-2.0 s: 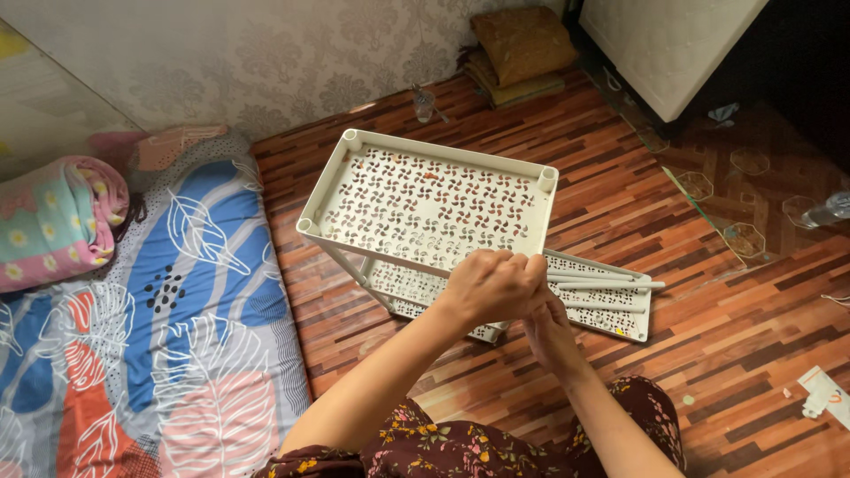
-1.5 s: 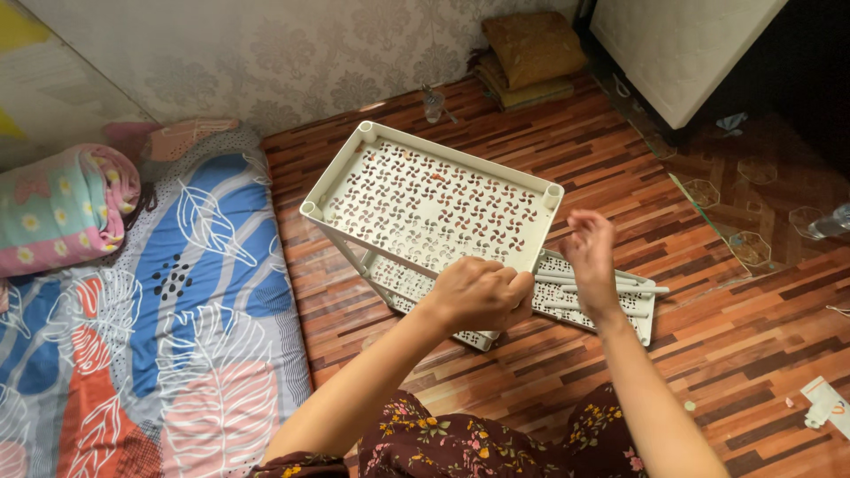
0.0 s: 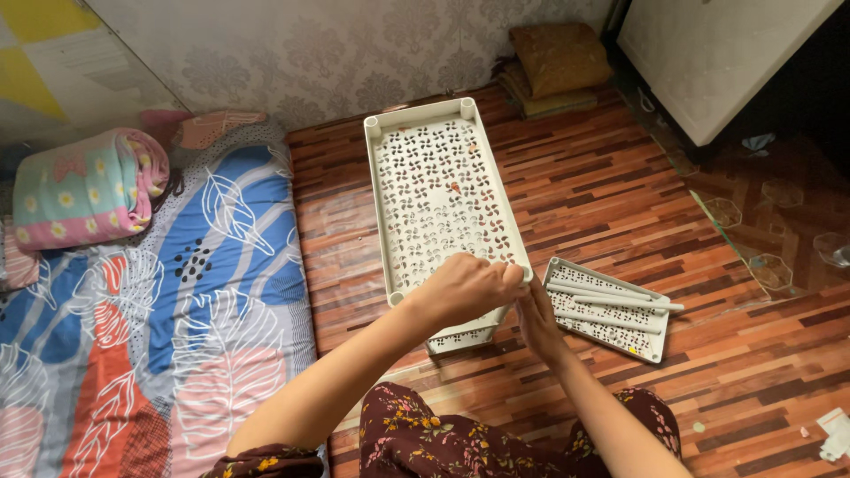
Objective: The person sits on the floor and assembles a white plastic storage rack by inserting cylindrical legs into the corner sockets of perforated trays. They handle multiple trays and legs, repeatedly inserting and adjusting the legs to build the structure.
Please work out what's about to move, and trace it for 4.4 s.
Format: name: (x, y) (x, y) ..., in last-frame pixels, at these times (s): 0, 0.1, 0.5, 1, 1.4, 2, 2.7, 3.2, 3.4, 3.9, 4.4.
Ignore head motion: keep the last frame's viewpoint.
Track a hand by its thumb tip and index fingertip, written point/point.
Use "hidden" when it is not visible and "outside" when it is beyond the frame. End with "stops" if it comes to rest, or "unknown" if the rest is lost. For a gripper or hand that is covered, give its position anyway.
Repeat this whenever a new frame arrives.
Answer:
white perforated tray: (440, 198) (440, 199) (441, 200) (438, 198) (443, 198) (448, 187) (450, 189) (462, 195) (454, 196) (456, 209) (448, 214)
white plastic rack frame: (461, 332) (461, 333) (467, 333) (464, 331) (471, 336) (456, 323) (418, 302) (470, 283) (464, 283) (478, 297) (441, 301)
left hand: (522, 293)/(498, 282) (522, 293)/(498, 282) (527, 291)/(502, 279) (518, 288)/(498, 278) (515, 277)/(506, 278) (504, 280)/(482, 276) (476, 267)/(475, 253) (419, 266)/(430, 267) (406, 265)/(417, 262) (486, 252)/(492, 240) (572, 227)/(571, 231)
right hand: (525, 287)/(512, 263) (524, 288)/(508, 268) (528, 283)/(508, 274) (528, 281)/(509, 270) (533, 280)/(510, 271) (506, 290)/(490, 274) (461, 307)/(461, 309) (574, 198)/(573, 179) (571, 208)/(558, 195) (577, 229)/(564, 217) (571, 244)/(556, 231)

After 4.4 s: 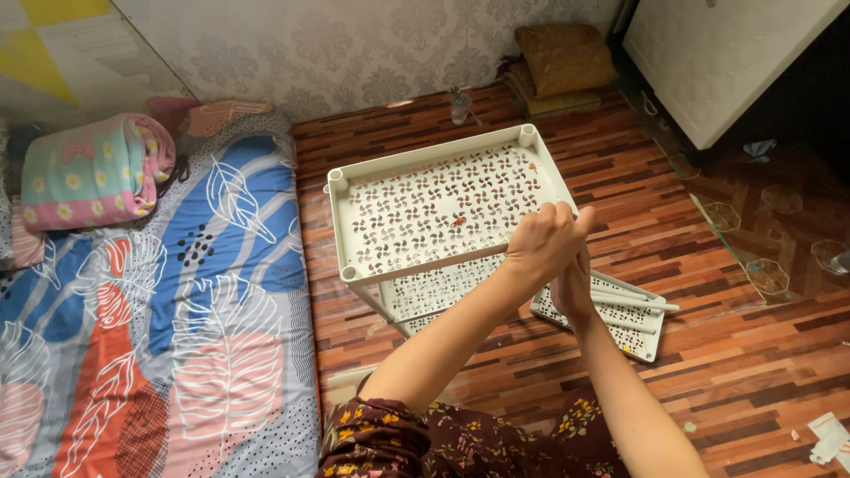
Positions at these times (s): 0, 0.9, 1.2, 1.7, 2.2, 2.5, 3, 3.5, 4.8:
white perforated tray: (448, 206) (442, 210) (441, 206) (438, 210) (427, 192) (427, 194) (425, 193) (421, 195) (434, 177)
white plastic rack frame: (438, 292) (427, 294) (425, 291) (424, 295) (404, 274) (401, 274) (397, 270) (396, 279) (454, 297)
left hand: (570, 222)/(569, 225) (562, 226)/(562, 230) (565, 237)/(560, 238) (561, 243)/(554, 243) (537, 255)/(530, 253) (534, 263)/(521, 263) (534, 264)/(517, 264) (507, 259)/(510, 260) (440, 270)/(435, 253)
right hand: (569, 239)/(554, 226) (559, 242)/(548, 232) (553, 246)/(544, 241) (544, 257)/(537, 250) (529, 269)/(516, 258) (521, 274)/(510, 269) (512, 277)/(500, 274) (555, 204)/(541, 183) (527, 249)/(513, 227)

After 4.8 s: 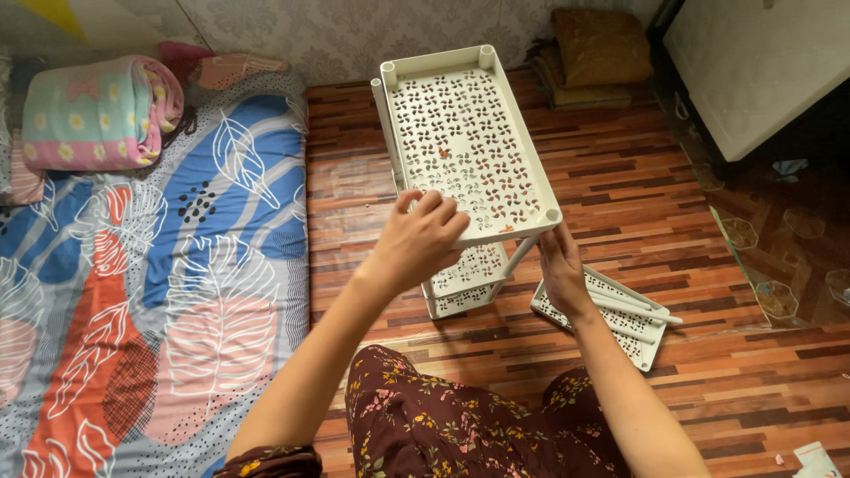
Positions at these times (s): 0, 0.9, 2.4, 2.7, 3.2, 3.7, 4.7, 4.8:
white perforated tray: (461, 146) (465, 153) (452, 209) (465, 177) (466, 175) (548, 163) (624, 276) (620, 267)
white plastic rack frame: (469, 271) (469, 297) (457, 273) (466, 285) (453, 232) stops
white cylindrical leg: (517, 258) hidden (506, 271) (505, 273) (513, 267) stops
left hand: (456, 242)/(454, 225) (522, 251)/(542, 221) (518, 240)/(537, 212) (520, 235)/(539, 218) (523, 248)/(541, 232) (563, 231)/(555, 190) (618, 242)/(593, 243) (620, 248)/(594, 240)
right hand: (546, 231)/(534, 207) (539, 245)/(513, 237) (537, 239)/(510, 240) (545, 230)/(513, 236) (529, 202)/(521, 171) (621, 210)/(603, 170) (651, 317)/(640, 300) (647, 313)/(639, 295)

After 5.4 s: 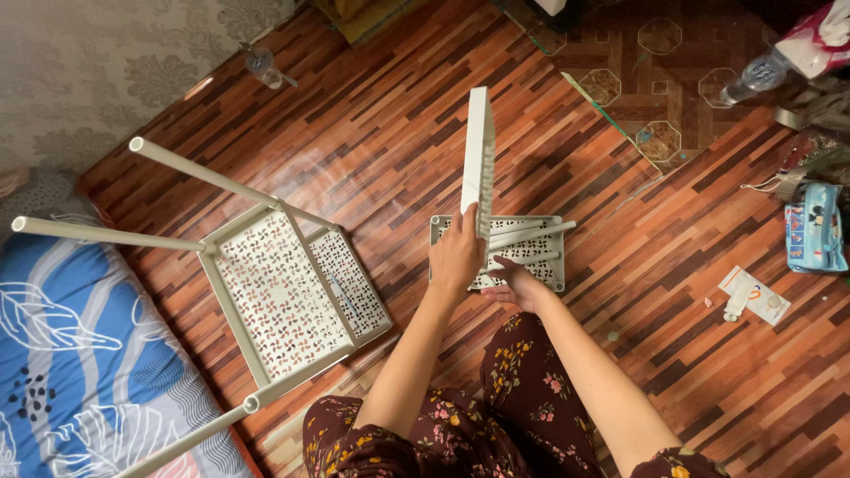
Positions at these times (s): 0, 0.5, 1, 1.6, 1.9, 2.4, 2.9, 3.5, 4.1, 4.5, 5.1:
white perforated tray: (478, 173) (507, 216) (481, 225) (479, 236) (469, 231) stops
white plastic rack frame: (279, 296) (279, 296) (279, 296) (279, 296) (279, 296) (270, 305) (245, 316) (267, 292) stops
white cylindrical leg: (300, 377) (300, 377) (300, 377) (300, 377) (300, 377) (306, 404) outside outside outside outside outside
left hand: (478, 236)/(474, 204) (469, 256)/(489, 243) (444, 260)/(441, 235) (455, 287)/(446, 269) (440, 280)/(438, 267) (395, 340)/(402, 320) (336, 359)/(311, 324) (315, 346)/(320, 308) stops
right hand: (497, 270)/(497, 256) (526, 252)/(535, 223) (526, 277)/(524, 263) (521, 284)/(521, 271) (490, 277)/(484, 270) (388, 315)/(365, 292) (288, 364)/(292, 355) (265, 347)/(305, 366) (287, 340)/(303, 354) (288, 335)/(317, 357) (297, 338)/(311, 354)

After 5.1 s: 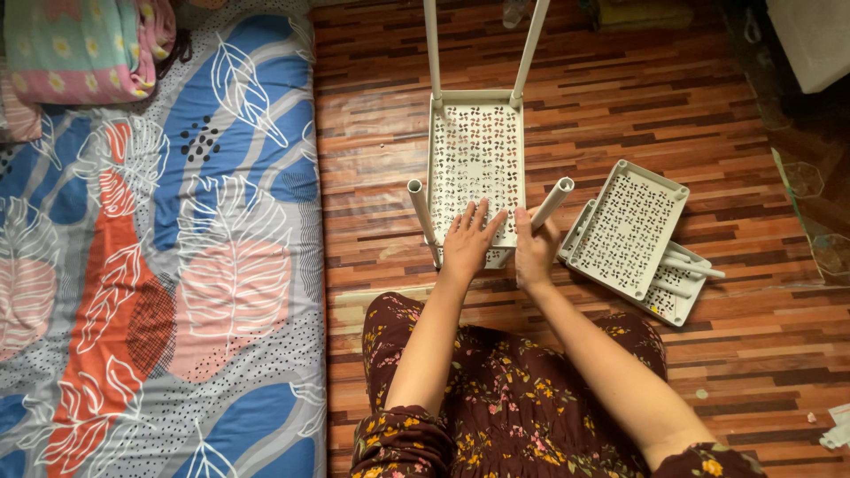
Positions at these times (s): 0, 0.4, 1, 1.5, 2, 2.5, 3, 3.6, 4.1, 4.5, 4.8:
right hand: (519, 207)/(518, 227) (516, 204)/(525, 233) (518, 215)/(516, 228) (514, 208)/(522, 233) (509, 214)/(523, 232) (515, 214)/(517, 235) (507, 226)/(526, 239) (518, 207)/(515, 233) (510, 222)/(528, 239) (518, 212)/(518, 231) (514, 211)/(517, 234)

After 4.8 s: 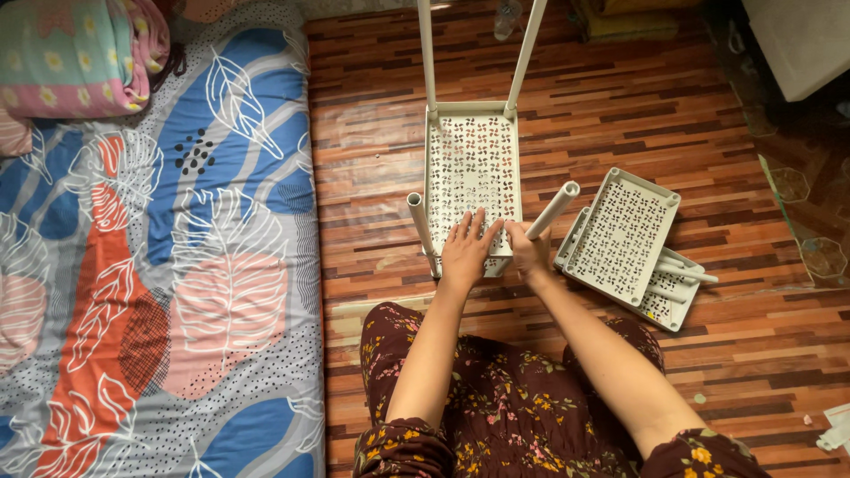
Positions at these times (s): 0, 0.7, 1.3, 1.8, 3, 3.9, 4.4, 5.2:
white plastic rack frame: (473, 181) (474, 179) (474, 179) (473, 178) (478, 169) (491, 166) (485, 175) (486, 186)
white cylindrical leg: (547, 216) (541, 220) (550, 204) (589, 189) (621, 241) (602, 235) stops
left hand: (476, 252)/(500, 218) (477, 249)/(501, 219) (478, 250)/(501, 218) (477, 250)/(501, 218) (493, 244)/(515, 202) (499, 272)/(512, 254) (467, 261)/(465, 222) (495, 276)/(505, 218)
right hand: (508, 223)/(511, 246) (513, 226)/(509, 239) (509, 217)/(512, 239) (531, 213)/(545, 236) (609, 280)/(620, 253) (560, 231)/(555, 222) (454, 233)/(454, 234) (493, 237)/(505, 261)

